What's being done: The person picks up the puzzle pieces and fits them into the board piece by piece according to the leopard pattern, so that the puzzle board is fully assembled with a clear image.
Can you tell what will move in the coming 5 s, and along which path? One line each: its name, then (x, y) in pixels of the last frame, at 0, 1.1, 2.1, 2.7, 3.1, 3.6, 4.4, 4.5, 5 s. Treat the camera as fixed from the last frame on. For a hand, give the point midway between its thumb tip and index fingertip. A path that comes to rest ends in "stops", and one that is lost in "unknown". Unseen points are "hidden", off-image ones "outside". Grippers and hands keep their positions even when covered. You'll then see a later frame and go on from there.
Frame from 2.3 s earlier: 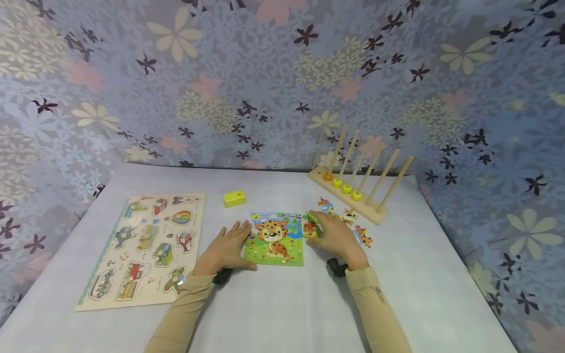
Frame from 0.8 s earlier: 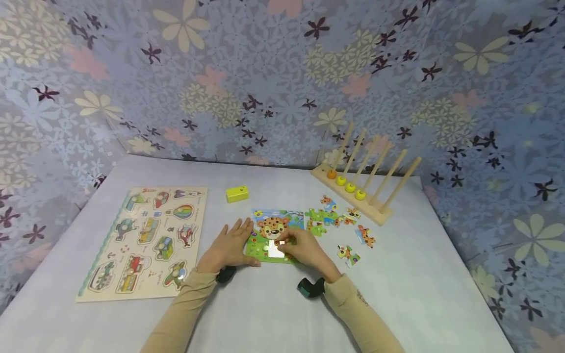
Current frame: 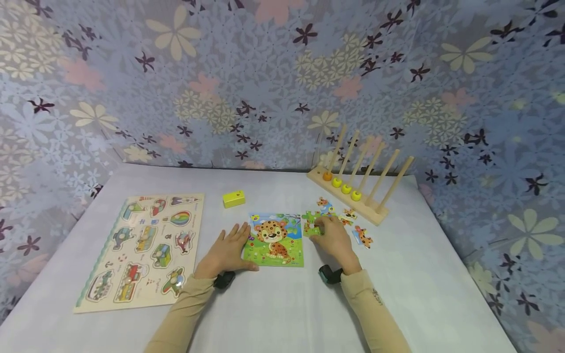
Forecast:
green corner puzzle piece with orange patch: (312, 230) (311, 234) (294, 252) (291, 255) (293, 256) stops
green grass corner puzzle piece: (311, 217) (311, 217) (311, 217) (311, 217) (311, 217) (311, 217) (311, 221) (312, 224) (316, 227)
right hand: (318, 229) (319, 236) (301, 245) (293, 248) (292, 250) (297, 240) (321, 221) (321, 222) (325, 227)

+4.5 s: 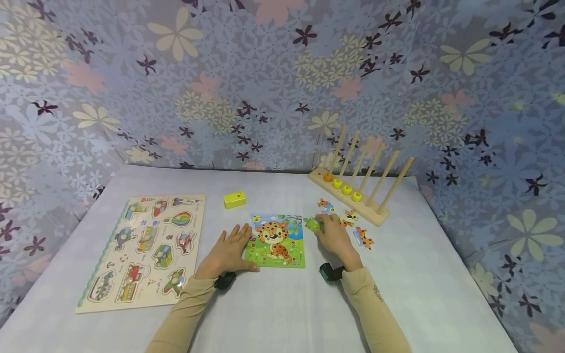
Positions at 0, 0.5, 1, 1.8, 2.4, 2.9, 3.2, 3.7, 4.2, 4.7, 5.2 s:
green grass corner puzzle piece: (313, 225) (317, 228) (300, 231) (259, 251) (257, 253) (256, 254) (256, 254) (258, 258) stops
blue and green edge puzzle piece: (331, 217) (331, 217) (331, 217) (331, 217) (331, 217) (331, 217) (331, 217) (331, 217) (330, 218) (331, 215) (311, 218)
right hand: (322, 222) (326, 227) (310, 226) (271, 244) (270, 249) (269, 247) (270, 247) (274, 241) (333, 215) (339, 216) (318, 221)

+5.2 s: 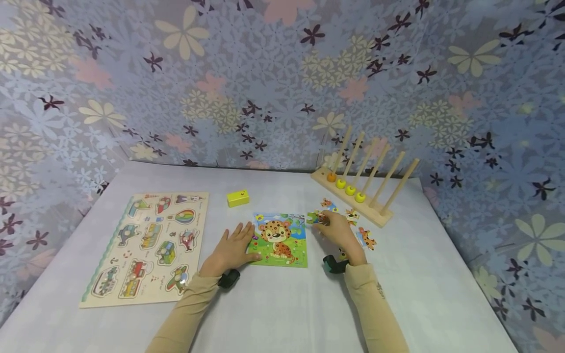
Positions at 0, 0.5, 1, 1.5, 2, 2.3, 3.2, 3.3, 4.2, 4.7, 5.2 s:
blue and green edge puzzle piece: (314, 218) (296, 236) stops
sky and leaves corner puzzle piece: (335, 224) (335, 224) (335, 224) (335, 224) (334, 221) (333, 220) (315, 220) (310, 219) (296, 221) stops
right hand: (321, 221) (306, 230) (300, 235) (301, 235) (314, 225) (339, 218) (326, 219) (323, 217) (304, 222) (303, 221) (299, 222)

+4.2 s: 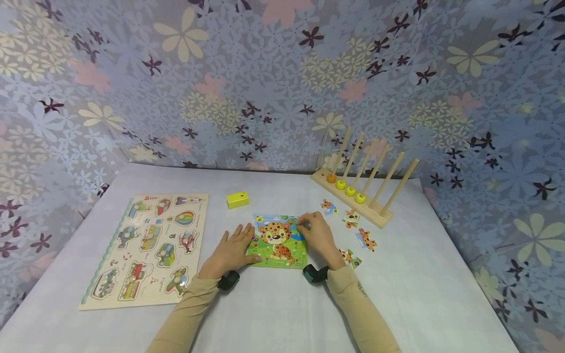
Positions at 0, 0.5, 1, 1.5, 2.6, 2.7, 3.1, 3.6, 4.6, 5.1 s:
leopard ear corner puzzle piece: (328, 207) (328, 207) (328, 207) (328, 207) (319, 209) (314, 208) (287, 213) (262, 225) stops
right hand: (303, 223) (303, 222) (298, 224) (299, 224) (330, 207) (326, 204) (301, 206) (274, 215) (268, 220) (339, 202)

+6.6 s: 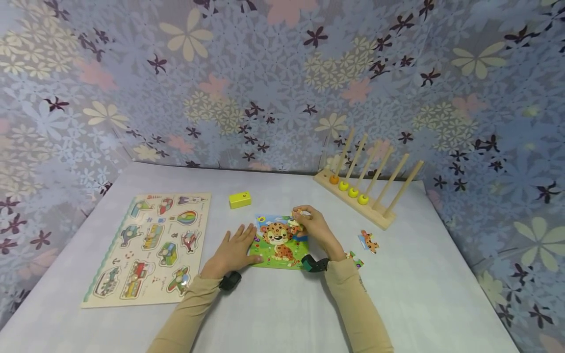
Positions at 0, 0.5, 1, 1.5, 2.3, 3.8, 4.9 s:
leopard face puzzle piece: (297, 219) (278, 232) (281, 236) stops
leopard forehead puzzle piece: (368, 241) (368, 241) (368, 241) (368, 241) (369, 240) (323, 218) (283, 222)
right hand: (300, 212) (286, 228) (282, 231) (285, 226) (373, 231) (330, 211) (287, 220)

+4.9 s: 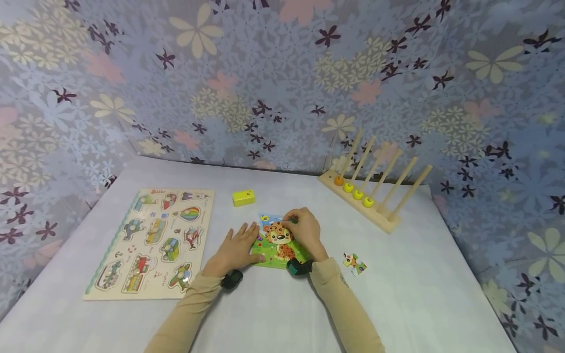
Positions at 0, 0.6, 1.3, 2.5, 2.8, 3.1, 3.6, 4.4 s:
leopard cheek and grass puzzle piece: (355, 264) (355, 264) (355, 264) (355, 263) (345, 255) (340, 244) (338, 243) (313, 214)
right hand: (290, 220) (285, 220) (286, 216) (359, 257) (349, 252) (342, 244) (346, 236) (325, 217)

